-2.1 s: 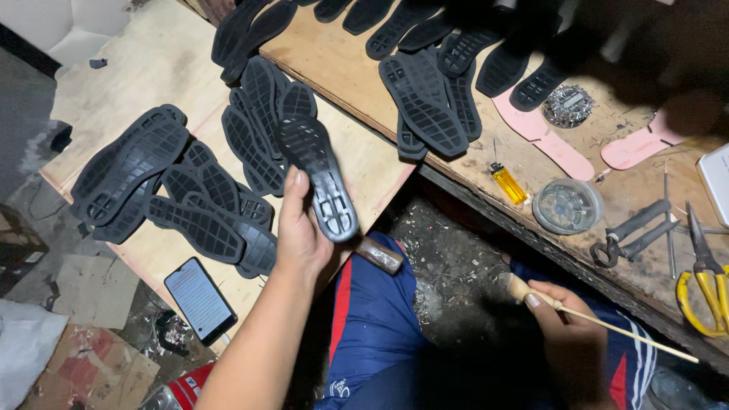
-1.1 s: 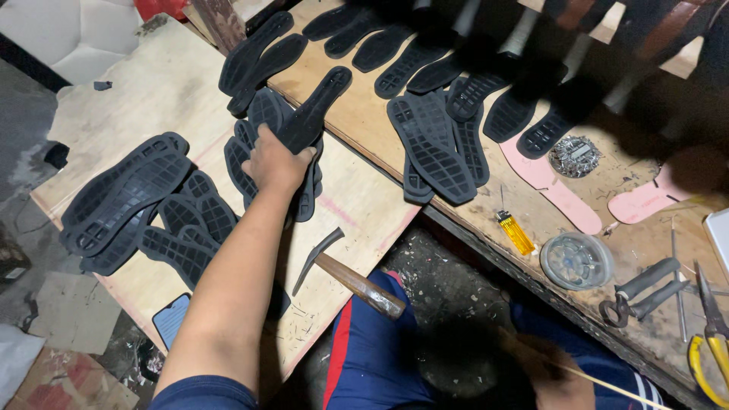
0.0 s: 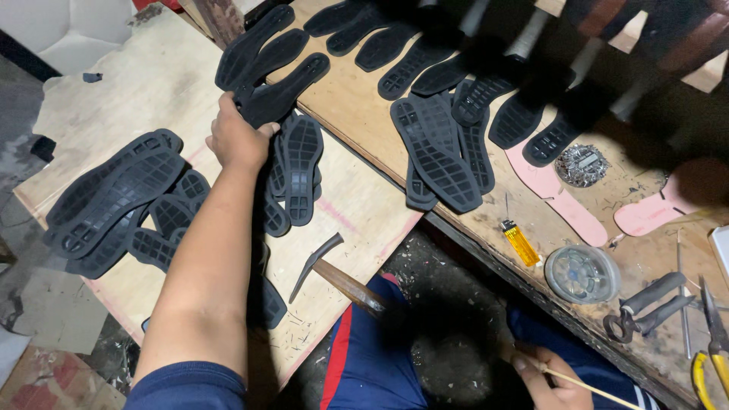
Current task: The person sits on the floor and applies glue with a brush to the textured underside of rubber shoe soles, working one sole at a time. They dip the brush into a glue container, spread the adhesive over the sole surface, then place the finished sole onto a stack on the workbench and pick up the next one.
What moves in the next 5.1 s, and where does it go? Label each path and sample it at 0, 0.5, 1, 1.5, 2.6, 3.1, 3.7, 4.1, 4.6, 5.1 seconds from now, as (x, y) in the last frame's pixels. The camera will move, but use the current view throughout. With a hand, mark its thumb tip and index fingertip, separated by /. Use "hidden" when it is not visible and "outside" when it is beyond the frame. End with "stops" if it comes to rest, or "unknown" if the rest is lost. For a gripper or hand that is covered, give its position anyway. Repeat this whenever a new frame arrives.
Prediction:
black rubber shoe sole: (282, 92) (325, 141) stops
black rubber shoe sole: (436, 154) (436, 154) (432, 152) (486, 380) (446, 398) (426, 393) (403, 377) (387, 369) (389, 367) (411, 386)
long wooden glue brush: (569, 379) (570, 381) (579, 407) outside outside outside outside outside (667, 402) (613, 254)
left hand: (277, 129)/(231, 92) (334, 119)/(304, 94) (423, 147)/(411, 155) (422, 386)/(414, 379) outside/(410, 369) (383, 352)/(441, 343) (366, 338)/(407, 326) (348, 334)/(394, 321) (355, 326)/(411, 320) (374, 336)/(440, 324)
right hand: (521, 362)/(516, 350) (517, 363)/(512, 350) (538, 386)/(536, 372) outside/(603, 395) outside outside outside outside (641, 397)/(638, 371) (569, 270)/(584, 262)

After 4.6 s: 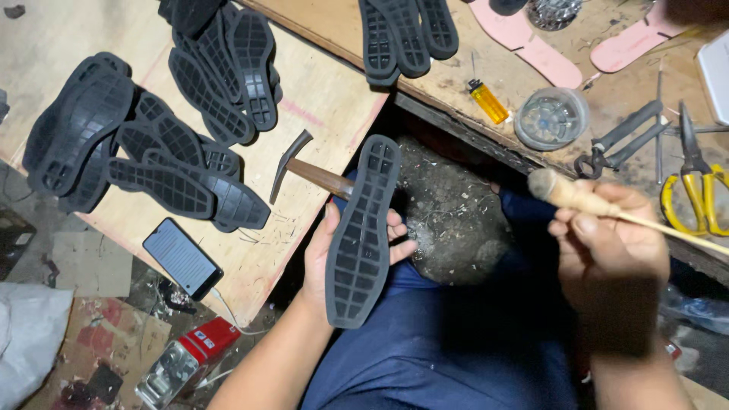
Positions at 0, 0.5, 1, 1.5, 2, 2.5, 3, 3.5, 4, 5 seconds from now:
black rubber shoe sole: (361, 232) (380, 243) (405, 256) (410, 265) (398, 255) (398, 254) (400, 247) (399, 239) (411, 215) (429, 170)
long wooden glue brush: (624, 215) (587, 96) (610, 184) (543, 231) (579, 237) (555, 240) (510, 268) (581, 109) (559, 200) (513, 282)
left hand: (328, 206)/(384, 195) (345, 210)/(410, 193) (381, 249)/(436, 183) (394, 268)/(442, 193) (368, 253)/(423, 185) (364, 244)/(428, 182) (371, 230)/(431, 189) (372, 226)/(427, 193) (379, 204)/(439, 183) (392, 158)/(444, 111)
right hand: (600, 216)/(599, 196) (543, 124)/(559, 114) (537, 188)/(550, 164) (487, 210)/(513, 193) (511, 220)/(537, 209) (490, 232)/(508, 222) (468, 242)/(474, 231) (540, 129)/(553, 119) (498, 217)/(500, 196) (452, 276)/(449, 264)

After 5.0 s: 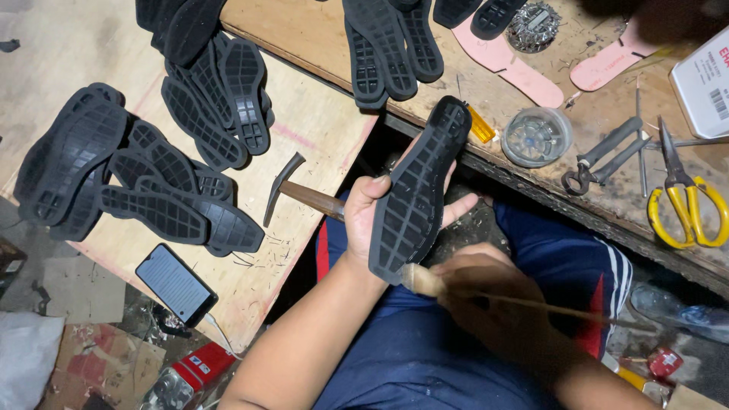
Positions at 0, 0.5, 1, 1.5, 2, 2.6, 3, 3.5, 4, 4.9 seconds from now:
black rubber shoe sole: (419, 191) (420, 194) (435, 199) (435, 232) (423, 237) (419, 240) (428, 210) (399, 188) (413, 192) (404, 233)
long wooden glue brush: (507, 300) (508, 305) (488, 301) (529, 241) (517, 263) (549, 228) (487, 279) (494, 305) (463, 321) (574, 182)
left hand: (383, 181)/(431, 134) (391, 173)/(431, 135) (411, 187)/(448, 150) (382, 191)/(451, 176) (388, 204)/(443, 179) (383, 217)/(440, 188) (384, 182)/(437, 160) (344, 157)/(396, 125) (377, 166)/(422, 138) (366, 207)/(420, 177)
right hand: (447, 295)/(443, 283) (449, 295)/(431, 283) (434, 285)/(432, 277) (464, 223)/(479, 211) (456, 244)/(459, 226) (481, 213)/(493, 199) (419, 269)/(430, 246) (447, 291)/(437, 278) (415, 295)/(412, 288) (508, 173)/(519, 161)

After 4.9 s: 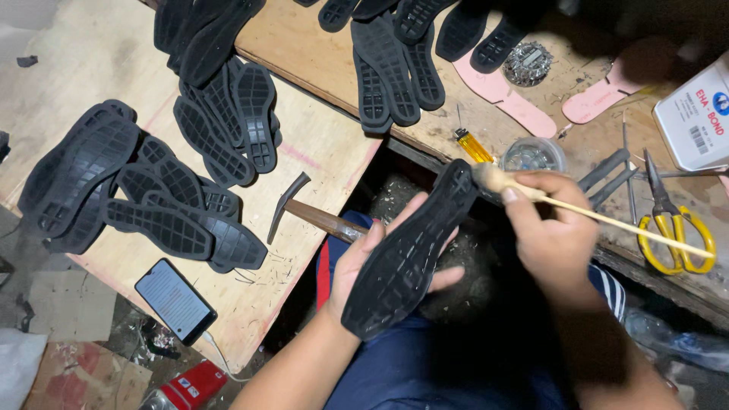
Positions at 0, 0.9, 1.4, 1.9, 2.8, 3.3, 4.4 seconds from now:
black rubber shoe sole: (408, 252) (392, 274) (394, 278) (386, 276) (387, 269) (392, 243) (413, 205)
long wooden glue brush: (569, 207) (499, 298) (524, 246) (550, 240) (511, 297) (496, 306) (481, 321)
left hand: (372, 226)/(423, 198) (364, 254)/(423, 213) (375, 265)/(426, 218) (356, 260)/(414, 211) (361, 245)/(414, 208) (360, 209)/(421, 191) (377, 191)/(430, 162)
right hand: (507, 197)/(517, 185) (457, 257)/(465, 244) (462, 228)/(472, 215) (492, 226)/(504, 209) (457, 272)/(466, 254) (434, 302)/(436, 293) (424, 317)/(412, 301)

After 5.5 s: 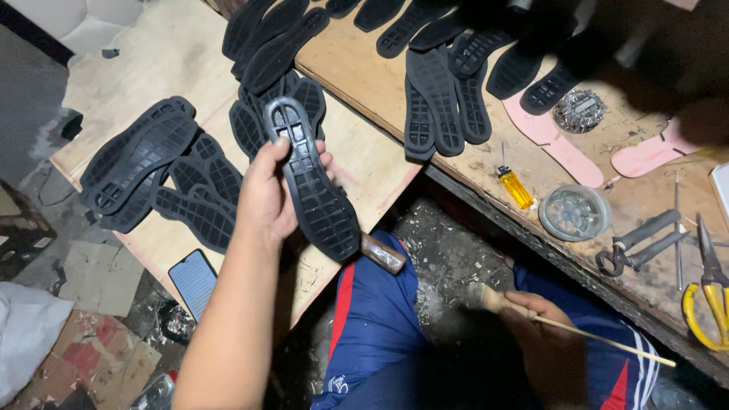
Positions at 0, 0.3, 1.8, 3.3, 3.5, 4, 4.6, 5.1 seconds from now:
black rubber shoe sole: (311, 180) (312, 41) (316, 68) stops
black rubber shoe sole: (418, 116) (418, 116) (417, 108) (436, 331) (447, 338) (451, 334) (434, 339) (437, 300)
long wooden glue brush: (552, 322) (545, 323) (571, 339) (591, 308) (558, 325) (586, 319) (597, 316) (576, 307)
left hand: (279, 138)/(312, 138) (259, 28)/(262, 36) (428, 134)/(417, 115) (438, 309)/(464, 254) (450, 319)/(476, 258) (446, 322)/(470, 256) (433, 315)/(471, 273) (409, 293)/(466, 269)
right hand: (507, 311)/(509, 300) (501, 315)/(502, 303) (527, 327)/(526, 311) (523, 291)/(530, 267) (501, 303)/(511, 292) (524, 284)/(547, 271) (530, 292)/(538, 276) (510, 298)/(513, 281)

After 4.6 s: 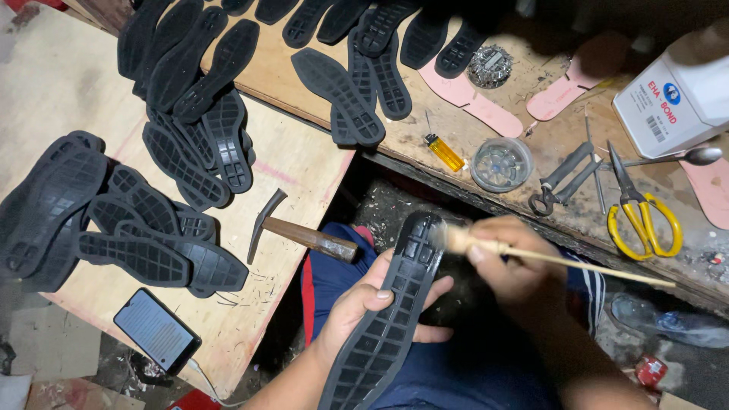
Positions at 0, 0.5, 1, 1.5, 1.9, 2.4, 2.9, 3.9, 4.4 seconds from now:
black rubber shoe sole: (384, 318) (379, 280) (376, 272) (379, 254) (386, 237) (385, 216) (385, 211) (394, 221) (409, 230)
long wooden glue brush: (535, 256) (517, 252) (509, 271) (531, 239) (503, 253) (506, 270) (471, 337) (475, 332) (461, 307)
left hand: (385, 294)/(417, 245) (357, 279)/(411, 242) (351, 260)/(403, 206) (337, 248)/(408, 198) (345, 243)/(403, 182) (351, 212)/(397, 160) (352, 212)/(393, 157) (374, 209)/(404, 169) (364, 209)/(418, 182)
right hand: (475, 249)/(479, 232) (460, 259)/(458, 242) (458, 266)/(460, 248) (471, 243)/(472, 226) (450, 264)/(448, 262) (447, 282)/(443, 264) (420, 302)/(416, 280) (403, 314)/(395, 303) (409, 284)/(404, 275)

